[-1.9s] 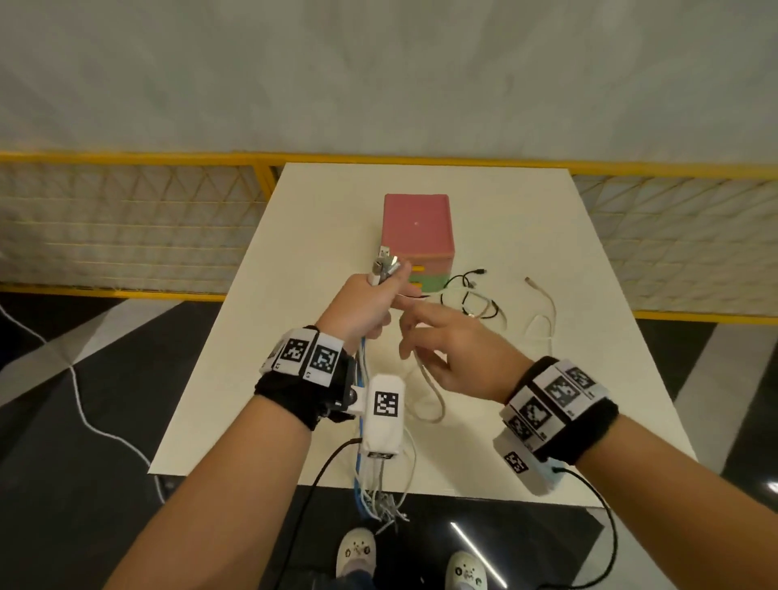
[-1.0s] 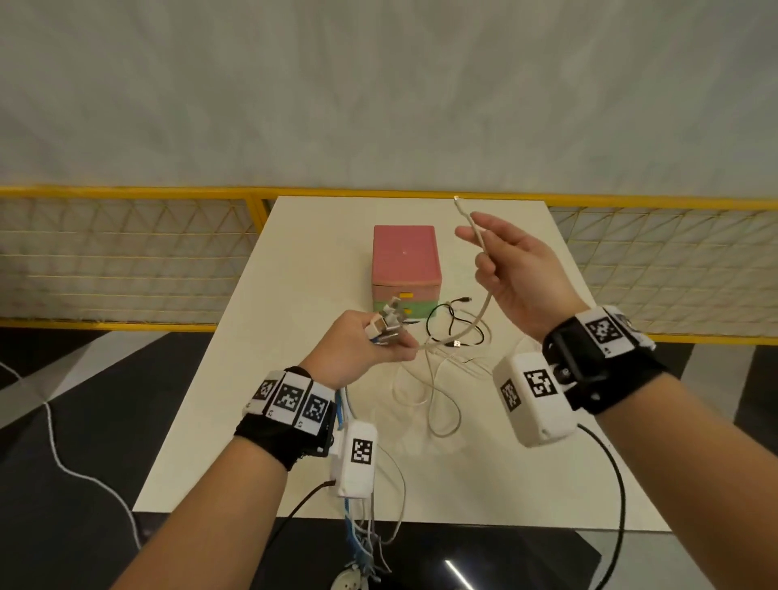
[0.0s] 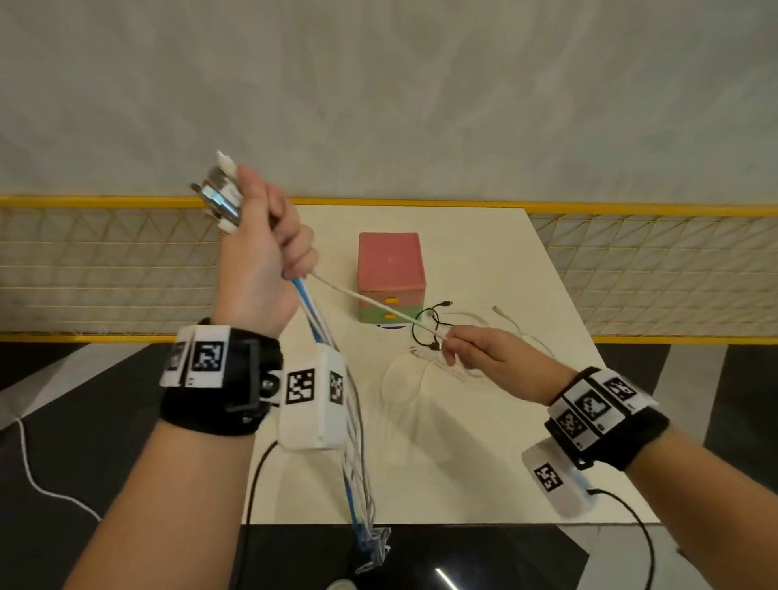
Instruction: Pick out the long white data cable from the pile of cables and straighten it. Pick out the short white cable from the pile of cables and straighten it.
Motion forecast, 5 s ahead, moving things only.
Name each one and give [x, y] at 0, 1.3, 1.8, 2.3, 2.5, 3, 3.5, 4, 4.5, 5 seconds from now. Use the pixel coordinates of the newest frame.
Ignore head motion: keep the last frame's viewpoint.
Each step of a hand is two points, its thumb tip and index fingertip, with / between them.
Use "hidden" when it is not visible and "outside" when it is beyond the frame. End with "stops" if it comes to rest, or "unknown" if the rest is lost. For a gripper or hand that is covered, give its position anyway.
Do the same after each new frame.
bundle of white and blue cables: [321, 331] [296, 437] [320, 491] [398, 384] [393, 375] [380, 404] [363, 396] [372, 399] [369, 373] [369, 406]
long white data cable: [419, 324] [556, 369] [413, 521] hidden hidden hidden hidden hidden hidden hidden
short thin white cable: [444, 365] [444, 365] [444, 365] [444, 365] [444, 365] [444, 365] [451, 357] [438, 344] [443, 395] [496, 264]
left hand: [247, 167]/[276, 214] [318, 279]/[325, 306] [412, 372]/[412, 388] [390, 209]/[384, 288] [331, 165]/[332, 243] [381, 230]/[381, 289] [392, 284]/[390, 320] [393, 299]/[405, 320] [352, 242]/[362, 271] [473, 262]/[470, 277]
right hand: [448, 340]/[449, 363] [525, 303]/[505, 308] [462, 493]/[444, 390] [387, 394]/[390, 395] [410, 421]/[416, 419] [459, 477]/[421, 439] [457, 379]/[455, 371] [422, 343]/[422, 353] [443, 373]/[451, 397] [480, 254]/[479, 266]

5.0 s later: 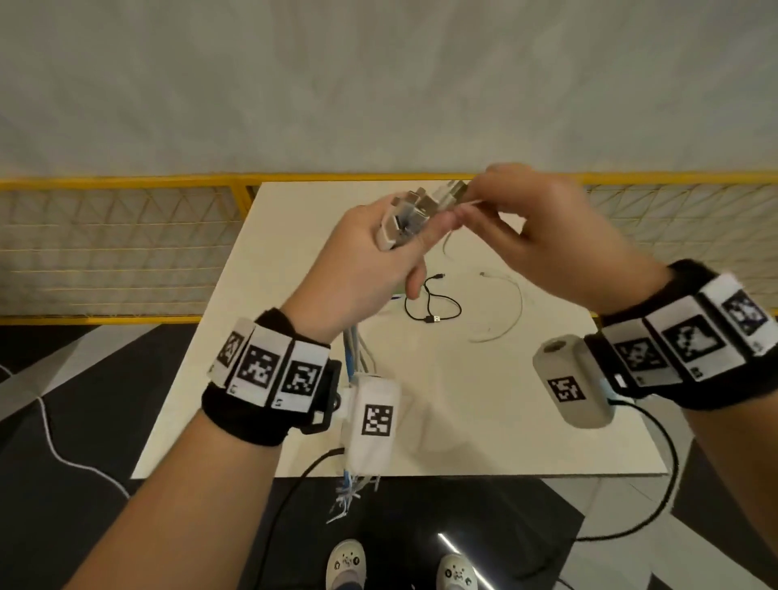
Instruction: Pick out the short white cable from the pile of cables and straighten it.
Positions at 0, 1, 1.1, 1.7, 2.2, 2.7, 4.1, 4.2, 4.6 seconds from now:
bundle of white and blue cables: [354, 350] [297, 364] [295, 372] [322, 390] [416, 414] [423, 413] [365, 312] [370, 303] [333, 325]
short thin white cable: [468, 209] [579, 347] [538, 427] [445, 458] hidden hidden hidden hidden hidden
left hand: [449, 212]/[448, 228] [298, 168]/[308, 218] [312, 188]/[315, 234] [404, 252]/[387, 299] [452, 237]/[447, 155] [439, 210]/[430, 280] [290, 105]/[330, 145] [292, 104]/[325, 152] [338, 175]/[364, 209]
right hand: [457, 204]/[458, 219] [507, 193]/[487, 225] [472, 306]/[479, 330] [443, 302]/[425, 293] [373, 318]/[389, 351] [386, 315]/[407, 351] [374, 348]/[378, 351] [376, 336]/[382, 342] [423, 382]/[400, 362]

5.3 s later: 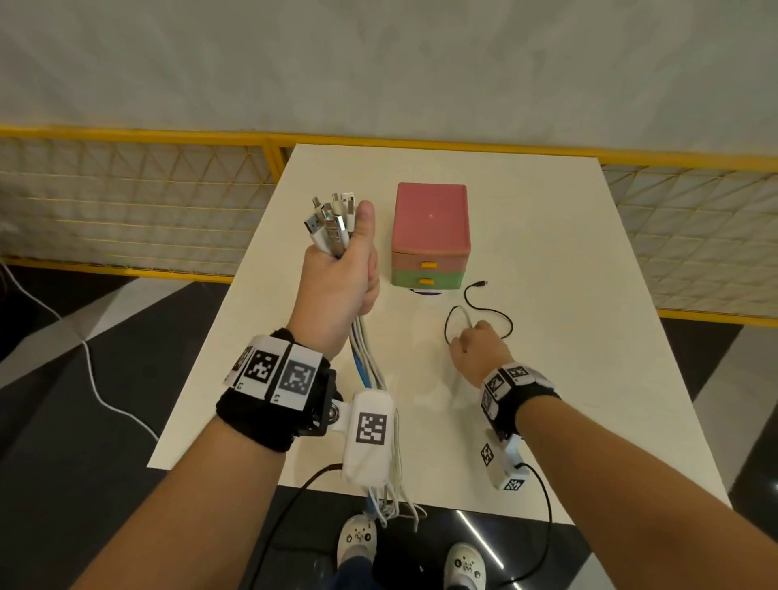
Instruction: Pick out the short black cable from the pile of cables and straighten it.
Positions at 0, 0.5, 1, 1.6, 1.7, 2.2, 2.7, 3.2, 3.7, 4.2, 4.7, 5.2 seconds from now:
bundle of white and blue cables: [363, 359] [378, 364] [388, 376] [428, 398] [429, 401] [428, 405] [399, 413] [409, 448] [422, 374] [420, 431] [470, 470] [474, 483]
short black cable: [478, 311] [484, 340] [477, 328] [475, 334] [474, 336] [468, 351] [447, 460] [502, 496] [477, 491] [454, 486] [520, 531] [444, 490]
left hand: [366, 205]/[361, 266] [413, 248]/[431, 248] [418, 239]/[427, 286] [514, 293]/[502, 310] [511, 287]/[507, 295] [454, 203]/[453, 288] [468, 143]/[360, 218] [511, 254]/[501, 312] [456, 104]/[506, 255] [523, 251]/[535, 323] [564, 368]/[531, 308] [591, 280]/[540, 351]
right hand: [455, 338]/[463, 344] [513, 350]/[521, 345] [508, 326]/[509, 328] [516, 294]/[529, 298] [513, 299]/[524, 307] [472, 325]/[450, 349] [459, 412]/[444, 432] [429, 373]/[416, 301] [406, 381]/[411, 376] [402, 378]/[409, 267] [438, 348]/[459, 392] [448, 353]/[456, 397]

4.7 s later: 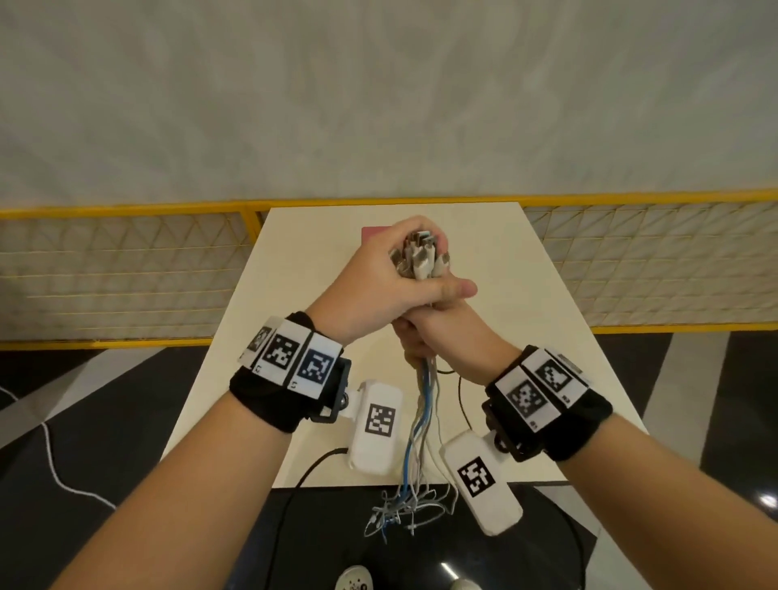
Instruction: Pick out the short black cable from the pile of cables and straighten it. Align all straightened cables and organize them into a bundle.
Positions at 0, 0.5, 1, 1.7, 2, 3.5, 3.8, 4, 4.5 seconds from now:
bundle of white and blue cables: [427, 371] [430, 375] [433, 361] [462, 366] [458, 324] [492, 345] [466, 331] [459, 328] [477, 320]
short black cable: [452, 372] [405, 354] [417, 379] [437, 380] [452, 329] hidden hidden hidden hidden
left hand: [468, 284]/[446, 254] [470, 229]/[455, 280] [446, 201]/[416, 241] [459, 233]/[463, 222] [390, 185]/[394, 191] [458, 246]/[462, 282] [450, 253]/[450, 240] [444, 255]/[448, 238] [450, 238]/[440, 243]
right hand: [399, 304]/[413, 320] [405, 301]/[411, 318] [404, 297]/[414, 312] [439, 288]/[434, 315] [462, 342]/[469, 366] [423, 292]/[414, 309] [417, 297]/[415, 311] [416, 303]/[431, 324] [422, 284]/[411, 274]

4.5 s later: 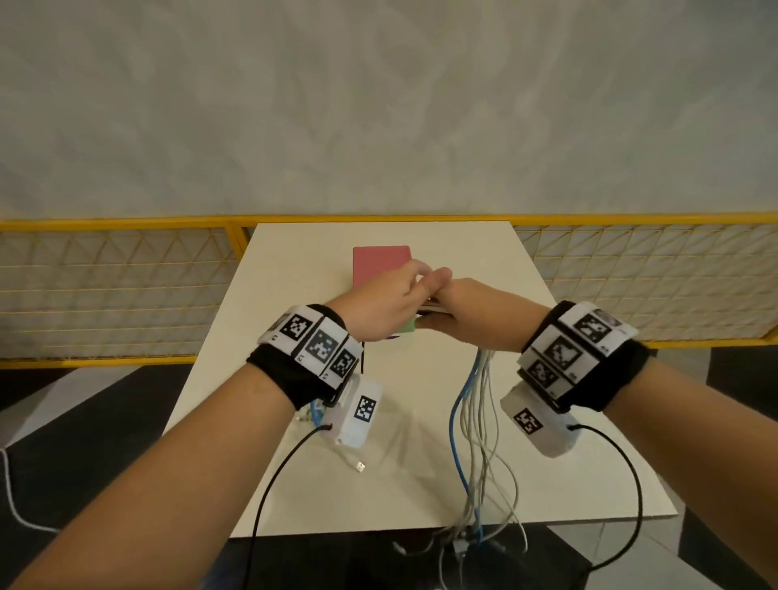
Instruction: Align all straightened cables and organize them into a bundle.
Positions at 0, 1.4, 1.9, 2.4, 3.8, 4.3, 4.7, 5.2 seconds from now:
bundle of white and blue cables: [480, 356] [391, 166] [429, 304] [423, 306] [458, 383] [461, 364] [461, 376] [458, 380]
left hand: [452, 271]/[439, 273] [341, 139]/[347, 176] [432, 267]/[419, 264] [426, 299]/[421, 279] [419, 314]/[416, 316] [418, 320]/[423, 307] [432, 317]/[420, 312] [435, 230]/[473, 263]
right hand: [421, 317]/[409, 305] [465, 320]/[466, 311] [432, 302]/[414, 233] [424, 306]/[409, 302] [420, 334]/[397, 294] [443, 327]/[437, 294] [429, 314]/[438, 322] [425, 310]/[411, 317]

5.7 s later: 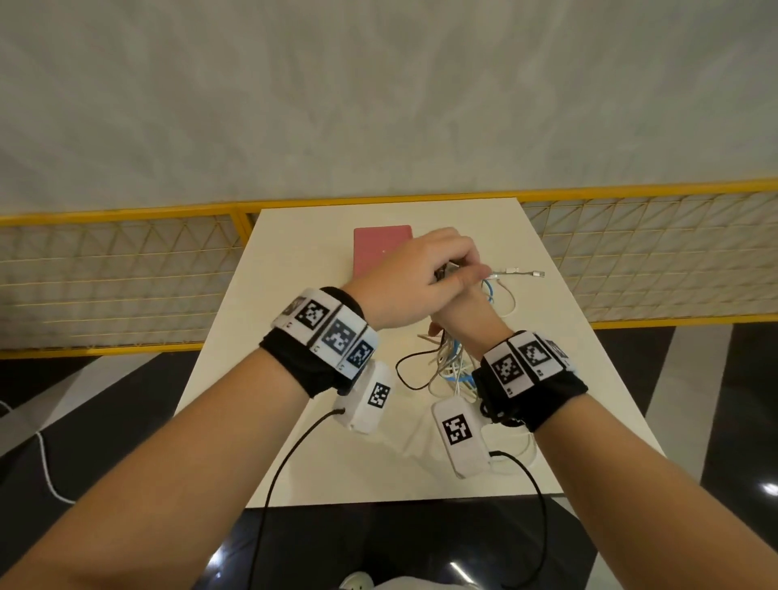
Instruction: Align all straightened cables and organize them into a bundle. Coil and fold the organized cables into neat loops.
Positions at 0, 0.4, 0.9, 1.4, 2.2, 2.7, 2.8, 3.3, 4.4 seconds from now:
bundle of white and blue cables: [455, 360] [452, 358] [446, 355] [474, 353] [448, 315] [425, 278] [425, 277] [412, 270] [392, 300]
left hand: [481, 265]/[471, 282] [470, 243]/[457, 277] [459, 239]/[437, 264] [458, 332]/[464, 253] [410, 228]/[418, 238] [416, 210]/[432, 233] [417, 209]/[431, 239] [405, 197]/[422, 231] [386, 247]/[385, 257]
right hand: [425, 285]/[409, 281] [423, 278]/[411, 281] [408, 294]/[413, 296] [410, 293]/[411, 306] [428, 261]/[422, 279] [393, 296]/[393, 274] [392, 289]/[388, 274] [389, 301]/[385, 271] [415, 295]/[421, 314]

